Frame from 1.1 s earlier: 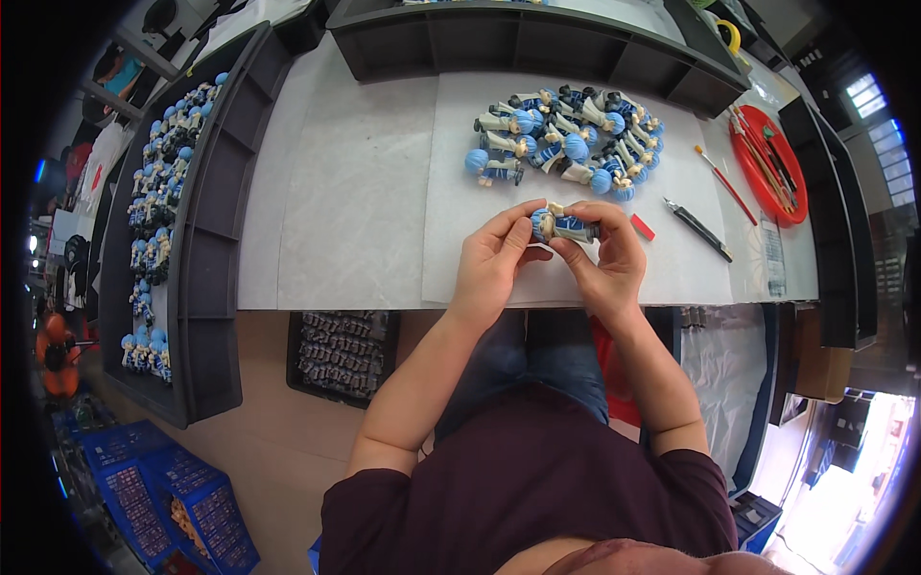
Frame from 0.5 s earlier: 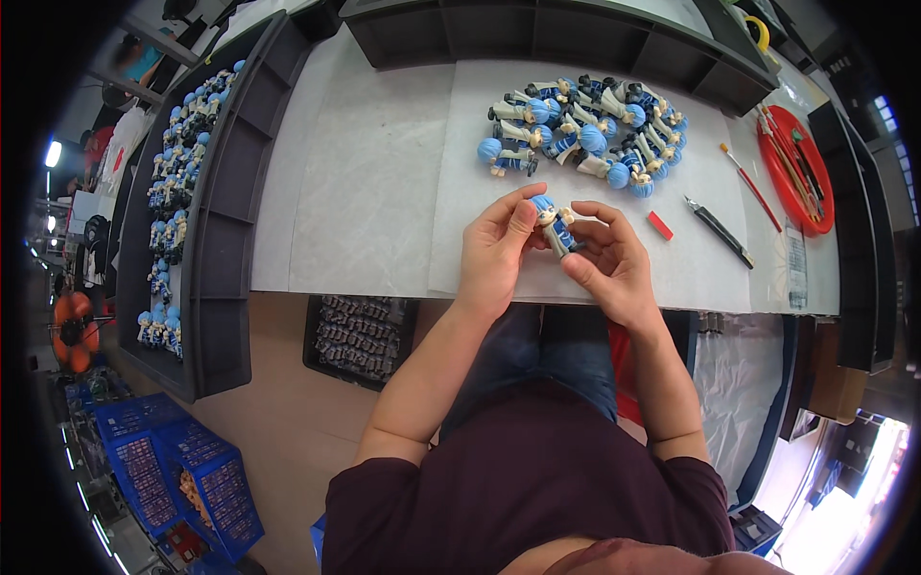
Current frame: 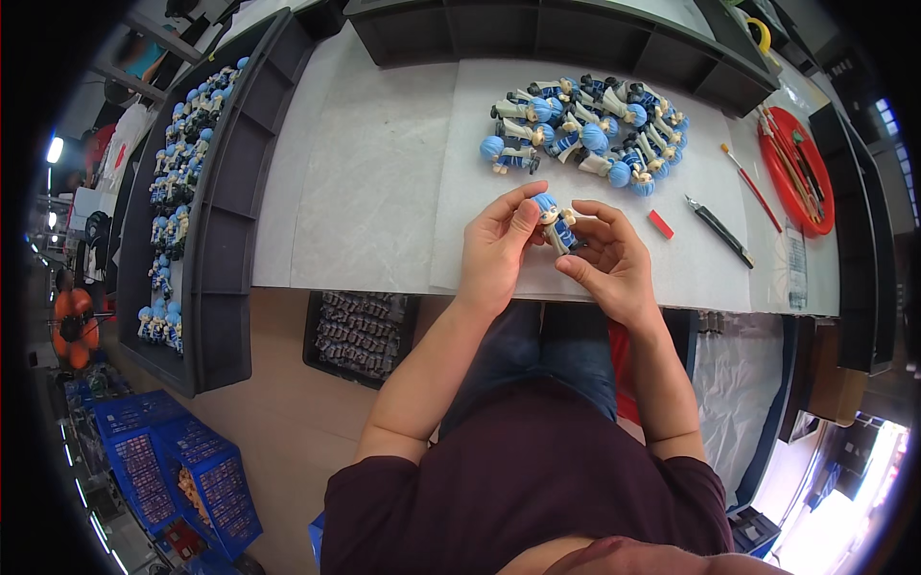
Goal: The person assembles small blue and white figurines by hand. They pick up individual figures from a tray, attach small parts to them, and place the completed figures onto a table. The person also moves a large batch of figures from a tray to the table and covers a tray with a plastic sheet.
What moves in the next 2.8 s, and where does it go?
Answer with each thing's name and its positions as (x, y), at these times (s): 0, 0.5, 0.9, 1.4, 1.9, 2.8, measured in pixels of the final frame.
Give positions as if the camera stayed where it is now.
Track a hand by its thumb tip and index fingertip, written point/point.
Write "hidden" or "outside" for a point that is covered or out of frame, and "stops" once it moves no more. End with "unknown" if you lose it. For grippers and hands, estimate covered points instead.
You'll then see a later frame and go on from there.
left hand: (528, 203)/(543, 187) (525, 197)/(544, 187) (528, 198)/(545, 190) (533, 200)/(543, 194) (521, 205)/(538, 183) (545, 228)/(546, 187)
right hand: (557, 263)/(573, 203) (558, 267)/(574, 204) (573, 245)/(575, 202) (584, 236)/(577, 202) (557, 259)/(578, 199) (575, 244)/(598, 197)

